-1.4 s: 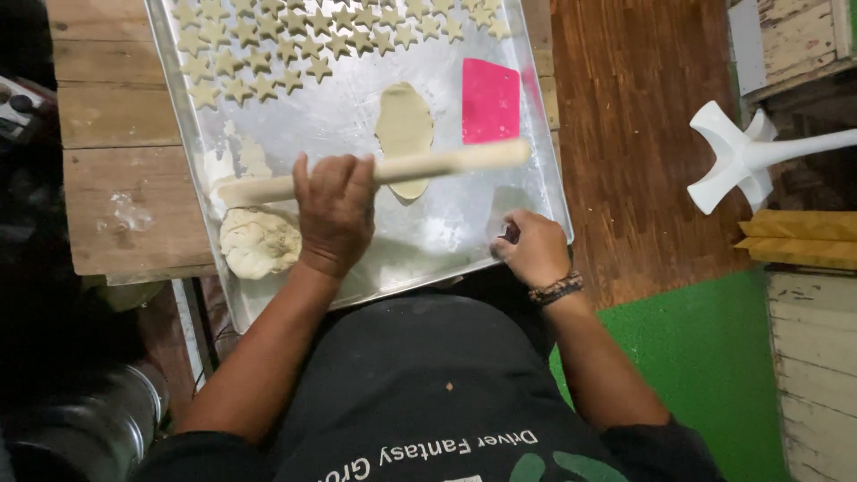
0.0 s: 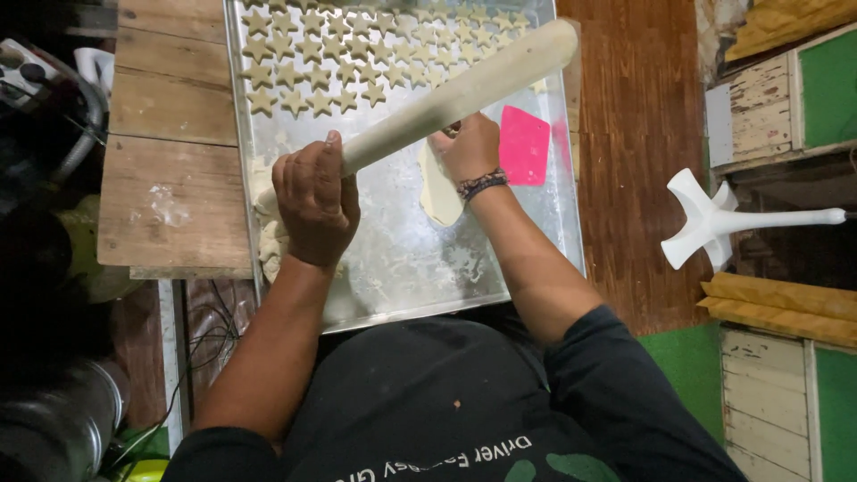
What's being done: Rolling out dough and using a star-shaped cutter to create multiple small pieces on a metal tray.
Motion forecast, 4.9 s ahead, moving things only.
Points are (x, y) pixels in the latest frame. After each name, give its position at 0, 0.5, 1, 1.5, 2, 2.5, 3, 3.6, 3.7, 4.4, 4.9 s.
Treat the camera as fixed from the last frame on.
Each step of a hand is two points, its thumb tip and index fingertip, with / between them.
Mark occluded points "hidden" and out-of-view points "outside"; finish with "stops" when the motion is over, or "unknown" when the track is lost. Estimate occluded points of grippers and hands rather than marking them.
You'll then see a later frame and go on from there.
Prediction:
wooden rolling pin: (395, 131) (391, 135) (391, 136) (396, 135) (413, 142) (406, 136) (407, 129) (407, 130) (408, 136) (406, 158) (420, 219)
left hand: (348, 165)/(337, 134) (348, 165)/(336, 134) (348, 164)/(339, 135) (353, 164)/(346, 133) (382, 144)/(396, 131) (389, 139)/(400, 131) (398, 140)/(399, 109) (414, 156)/(398, 112) (416, 167)/(398, 123) (394, 167)/(408, 151) (420, 217)/(424, 214)
right hand: (436, 134)/(447, 128) (444, 136)/(452, 131) (444, 138)/(452, 133) (442, 139)/(450, 135) (539, 130)/(560, 72) (480, 143)/(482, 107) (474, 127)/(483, 96) (474, 131)/(485, 98) (475, 141)/(485, 108) (483, 160)/(489, 135) (444, 149)/(442, 112)

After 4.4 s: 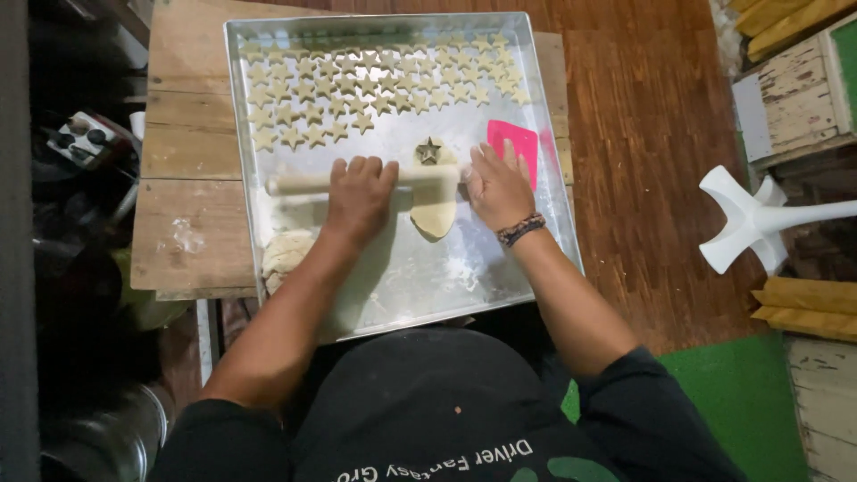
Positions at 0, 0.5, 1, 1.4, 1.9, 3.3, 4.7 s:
wooden rolling pin: (394, 178) (407, 233) (405, 233) (407, 231) (411, 232) (411, 231) (393, 160)
metal star-shaped cutter: (428, 153) (424, 156) (445, 128) (439, 160) (436, 161) (439, 163) (442, 158)
left hand: (382, 187)/(393, 171) (407, 231)/(411, 228) (403, 234)/(411, 228) (403, 234)/(411, 226) (401, 234)/(411, 225) (399, 234)/(412, 223) (391, 162)/(391, 130)
right hand: (468, 173)/(474, 149) (435, 167)/(429, 133) (461, 136)/(475, 103) (452, 171)/(464, 137) (443, 175)/(458, 144) (446, 178)/(469, 137) (463, 122)/(470, 100)

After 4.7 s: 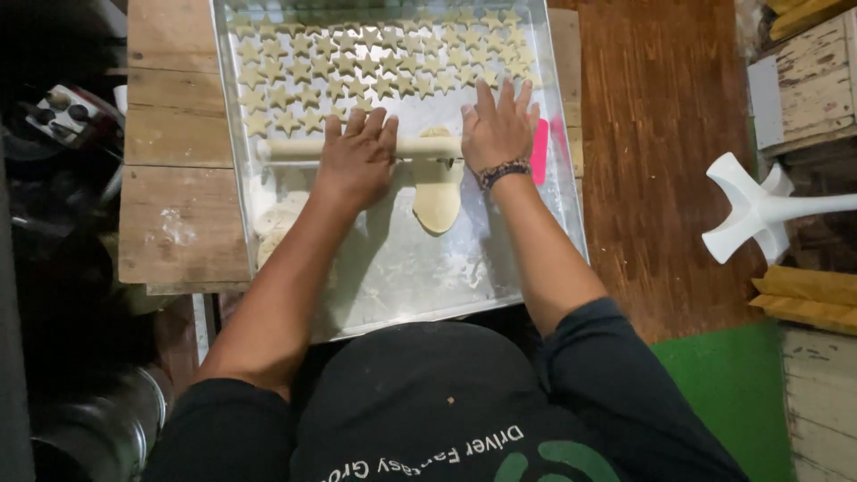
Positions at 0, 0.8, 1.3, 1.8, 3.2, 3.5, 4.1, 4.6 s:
wooden rolling pin: (395, 149) (393, 159) (393, 158) (394, 218) stops
metal star-shaped cutter: (447, 159) (447, 159) (447, 159) (451, 160) (426, 168) stops
left hand: (393, 151)/(393, 116) (402, 181)/(394, 136) (379, 173)/(396, 146) (398, 220)/(403, 218) (393, 225)/(400, 219) stops
right hand: (471, 109)/(479, 84) (465, 131)/(474, 103) (470, 138)/(481, 107) (461, 170)/(451, 122) (430, 172)/(439, 119) (429, 178)/(460, 114) stops

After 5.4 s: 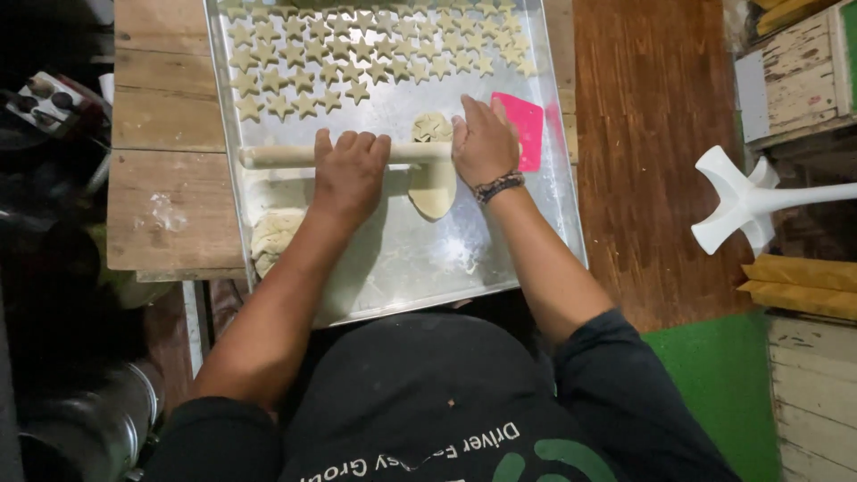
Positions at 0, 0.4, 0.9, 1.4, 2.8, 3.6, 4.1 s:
wooden rolling pin: (380, 154) (386, 144) (386, 140) (385, 136) (386, 202) stops
metal star-shaped cutter: (424, 153) (423, 155) (423, 155) (423, 155) (423, 153) (460, 150) (451, 173)
left hand: (372, 158)/(381, 150) (364, 162)/(392, 116) (361, 159)/(390, 105) (363, 148)/(386, 93) (386, 202)/(392, 204) (388, 208)/(393, 208) (388, 209)/(393, 208)
right hand: (457, 119)/(465, 100) (456, 109)/(463, 81) (451, 101)/(464, 68) (450, 86)/(467, 57) (417, 169)/(428, 119) (461, 160)/(484, 120) (443, 179)/(464, 138)

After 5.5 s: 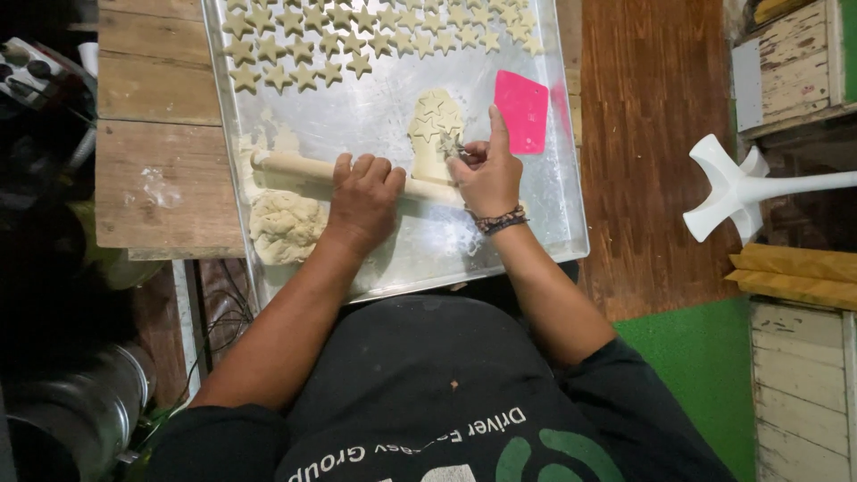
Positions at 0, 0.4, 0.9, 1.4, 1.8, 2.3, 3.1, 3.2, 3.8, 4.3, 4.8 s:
wooden rolling pin: (387, 183) (389, 184) (388, 184) (388, 183) (391, 155) (392, 133) (400, 127) (398, 134) (394, 140) (398, 134) (391, 177)
left hand: (386, 188)/(395, 186) (388, 188)/(395, 185) (386, 188)/(395, 184) (387, 187)/(395, 185) (389, 159)/(400, 159) (389, 138)/(399, 141) (399, 138)/(416, 89) (390, 157)/(417, 101) (396, 166)/(417, 110) (395, 157)/(415, 99) (400, 180)/(410, 181)
right hand: (451, 161)/(493, 109) (449, 161)/(489, 113) (446, 161)/(488, 113) (468, 163)/(497, 117) (493, 135)/(503, 116) (487, 108)/(497, 76) (477, 88)/(496, 54) (472, 100)/(493, 64) (471, 106)/(492, 74) (471, 99)/(492, 67) (465, 156)/(464, 121)

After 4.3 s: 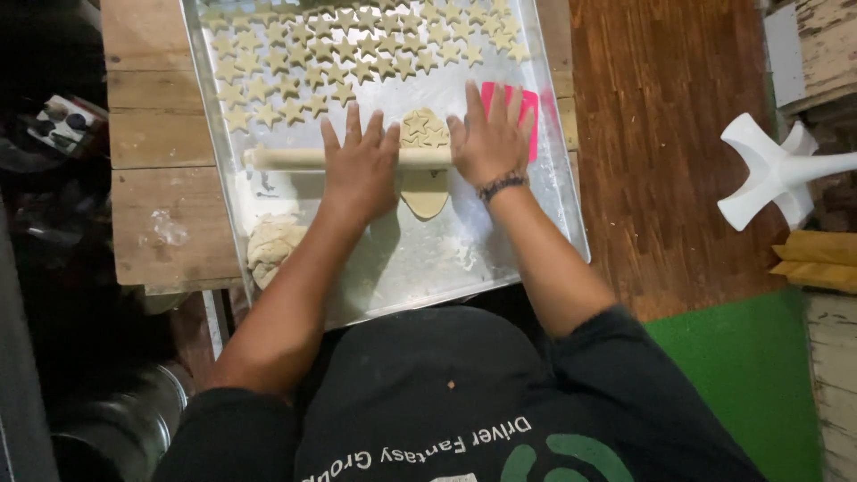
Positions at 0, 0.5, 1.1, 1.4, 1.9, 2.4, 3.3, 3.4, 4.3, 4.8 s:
wooden rolling pin: (383, 158) (381, 200) (377, 224) (376, 223) (377, 223) (377, 223) (376, 219) (378, 216) (368, 163) (371, 163)
metal star-shaped cutter: (435, 171) (435, 171) (447, 155) (426, 178) (416, 178) stops
left hand: (381, 182)/(397, 123) (390, 202)/(399, 202) (391, 233)/(399, 237) (392, 232)/(399, 238) (394, 229)/(398, 237) (394, 228)/(397, 236) (389, 226)/(397, 224) (391, 220)/(399, 217) (395, 183)/(390, 134) (386, 187)/(391, 139)
right hand: (452, 118)/(473, 83) (453, 173)/(448, 139) (449, 166)/(444, 128) (422, 186)/(424, 147) (420, 187)/(428, 142) (422, 189)/(433, 140) (444, 193)/(453, 155) (447, 194)/(456, 161) (434, 127)/(442, 94) (434, 131)/(439, 95)

